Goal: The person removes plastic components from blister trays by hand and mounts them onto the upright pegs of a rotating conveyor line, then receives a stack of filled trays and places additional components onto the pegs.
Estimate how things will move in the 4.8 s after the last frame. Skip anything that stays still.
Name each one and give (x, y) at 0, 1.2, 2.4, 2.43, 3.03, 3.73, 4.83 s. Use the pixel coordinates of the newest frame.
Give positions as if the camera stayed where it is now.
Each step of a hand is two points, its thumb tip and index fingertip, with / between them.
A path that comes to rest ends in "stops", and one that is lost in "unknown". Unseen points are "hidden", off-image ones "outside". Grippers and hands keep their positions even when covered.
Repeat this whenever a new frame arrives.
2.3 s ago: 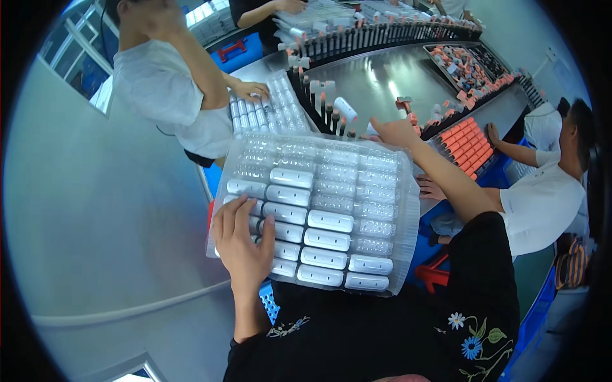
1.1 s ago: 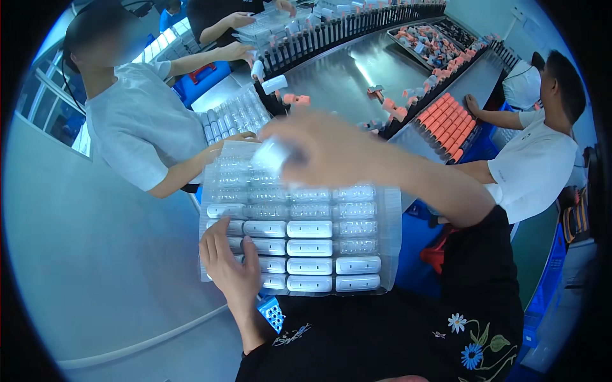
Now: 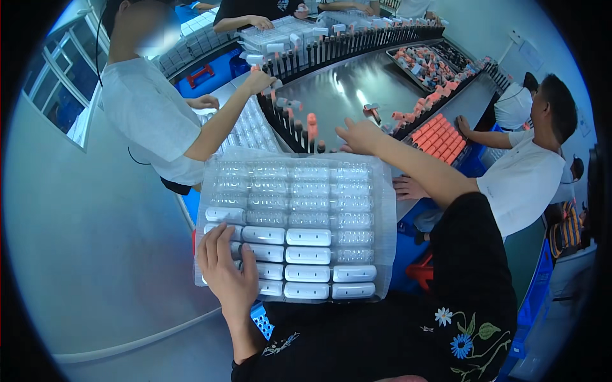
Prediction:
white plastic shells: (354, 282) (354, 282) (338, 282) (339, 281) (401, 125) (375, 142) (364, 140)
white plastic shells: (224, 219) (224, 219) (225, 213) (227, 208) (284, 148) (310, 121) (359, 119)
left hand: (243, 248)/(232, 229) (231, 245)/(226, 220) (222, 234)/(232, 198) (222, 230)/(232, 193) (277, 171)/(288, 133) (308, 136)/(303, 104) (346, 133)/(354, 107)
right hand: (342, 148)/(343, 132) (374, 135)/(372, 132) (356, 287)/(349, 267) (356, 286)/(349, 265) (403, 134)/(400, 109) (369, 147)/(374, 138) (369, 148)/(372, 142)

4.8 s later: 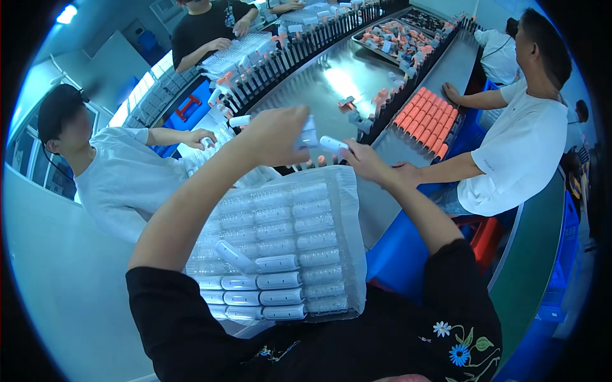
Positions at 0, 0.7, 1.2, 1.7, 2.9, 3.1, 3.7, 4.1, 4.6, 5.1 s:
white plastic shells: (306, 134) (315, 151) (299, 115) (311, 153) hidden hidden hidden hidden hidden hidden
white plastic shell: (234, 256) (234, 256) (234, 256) (234, 256) (238, 254) (242, 250) (206, 239) (254, 181) (323, 136) (295, 147)
white plastic shells: (278, 272) (278, 272) (278, 272) (278, 272) (278, 272) (268, 273) (284, 260) (395, 138) (358, 110) (354, 157)
left hand: (298, 151)/(300, 120) (314, 161)/(310, 143) (296, 128)/(302, 115) (312, 159)/(304, 155) (232, 261)/(230, 244) (237, 256)/(234, 242) (206, 244)/(205, 230) (247, 184)/(246, 160) (328, 149)/(320, 139) (300, 152)/(290, 156)
right hand: (341, 152)/(344, 144) (430, 254)/(427, 254) (417, 252)/(415, 252) (417, 258)/(417, 256) (284, 268)/(274, 252) (282, 276)/(276, 259) (300, 266)/(270, 225) (396, 134)/(388, 121) (359, 117)/(368, 105) (345, 157)/(356, 144)

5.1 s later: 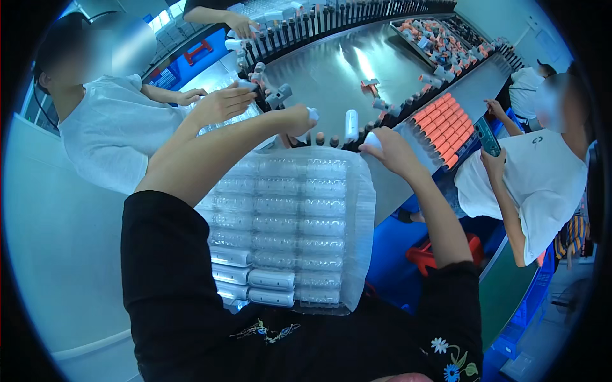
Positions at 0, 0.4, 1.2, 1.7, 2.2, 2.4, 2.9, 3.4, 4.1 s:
white plastic shells: (372, 143) (370, 108) hidden hidden hidden hidden hidden hidden hidden
white plastic shells: (192, 269) (192, 269) (192, 269) (201, 260) (245, 151) (320, 105) (293, 107) (267, 78) (306, 105)
white plastic shells: (272, 288) (272, 288) (272, 288) (251, 286) (375, 152) (410, 124) (384, 94) (394, 93) (353, 118)
left hand: (316, 123)/(303, 124) (285, 109)/(281, 101) (190, 270)/(197, 246) (193, 272)/(199, 249) (254, 154)/(251, 128) (327, 104)/(313, 87) (295, 121)/(295, 116) (277, 74)/(259, 68) (308, 111)/(292, 93)
right hand: (363, 141)/(376, 130) (361, 109)/(369, 113) (325, 136)/(318, 117) (278, 295)/(271, 282) (375, 166)/(384, 125) (405, 125)/(414, 108) (383, 101)/(390, 86) (391, 97)/(394, 77) (363, 130)/(346, 121)

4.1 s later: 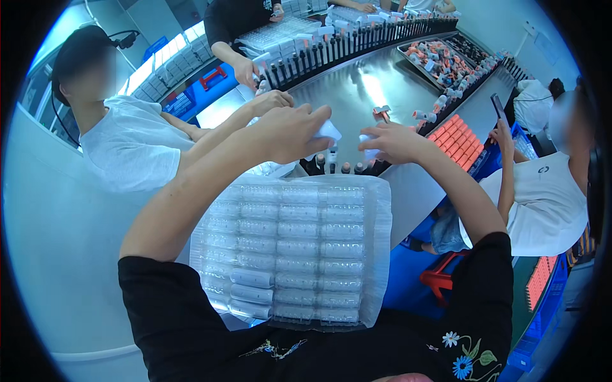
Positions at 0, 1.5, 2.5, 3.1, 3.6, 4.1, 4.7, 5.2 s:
white plastic shells: (327, 134) (384, 132) (354, 155) hidden hidden hidden hidden hidden
white plastic shells: (251, 286) (251, 286) (251, 286) (251, 286) (251, 286) (251, 286) (305, 228) (356, 169)
white plastic shells: (245, 308) (245, 308) (245, 308) (245, 308) (245, 308) (245, 308) (229, 305) (249, 313)
left hand: (329, 139)/(314, 123) (387, 140)/(371, 125) (358, 157)/(346, 139) (353, 168)/(360, 153) (320, 149)/(320, 136) (222, 286)/(219, 274) (212, 310)/(214, 295) (237, 321)/(241, 304)
right hand: (378, 157)/(362, 149) (386, 186)/(386, 179) (414, 287)/(412, 285) (415, 294)/(417, 290) (433, 282)/(434, 276) (321, 321)/(312, 308) (252, 293)/(253, 287) (360, 186)/(344, 157)

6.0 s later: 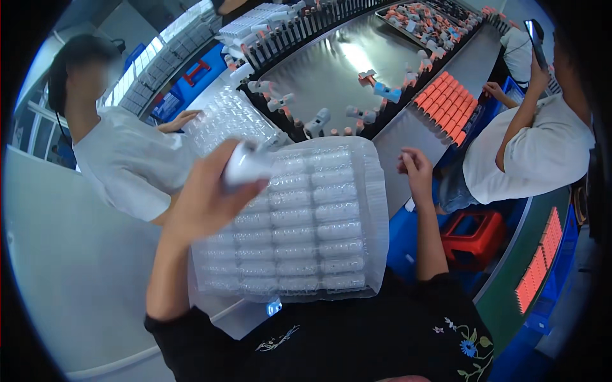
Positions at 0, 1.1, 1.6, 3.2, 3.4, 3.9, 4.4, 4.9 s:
white plastic shells: (247, 167) (264, 95) (261, 91) hidden hidden hidden hidden hidden
white plastic shell: hidden (452, 264) (452, 264) hidden hidden hidden (438, 267) (418, 255)
left hand: (264, 187)/(259, 151) (269, 103)/(271, 87) (254, 87)/(257, 77) (275, 84)/(269, 84) (277, 82)/(274, 95) (376, 151)/(371, 129) (399, 170)/(393, 149) (373, 149)/(365, 122)
right hand: (406, 156)/(403, 153) (412, 289)/(412, 286) (418, 278)/(417, 275) (424, 258)/(424, 256) (423, 259)/(421, 258) (425, 269)/(426, 270) (430, 269)/(432, 271) (411, 256)/(417, 258)

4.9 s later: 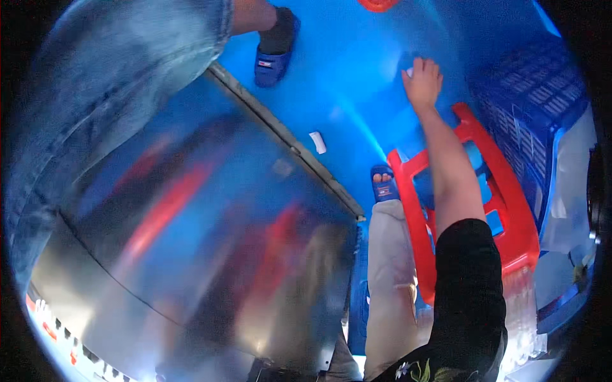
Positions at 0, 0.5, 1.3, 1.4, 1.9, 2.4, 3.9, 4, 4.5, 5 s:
white plastic shell: (408, 72) (390, 133) (343, 244) (332, 286) hidden hidden outside outside hidden hidden
white plastic shell: (318, 142) (318, 142) (331, 198) (318, 240) hidden hidden outside outside outside outside
left hand: outside/(141, 379) (147, 371)/(130, 363) (202, 349)/(161, 349) (198, 342)/(154, 342) unknown
right hand: (406, 72)/(415, 60) (350, 120)/(346, 107) (355, 181)/(362, 182) (334, 201)/(345, 207) unknown

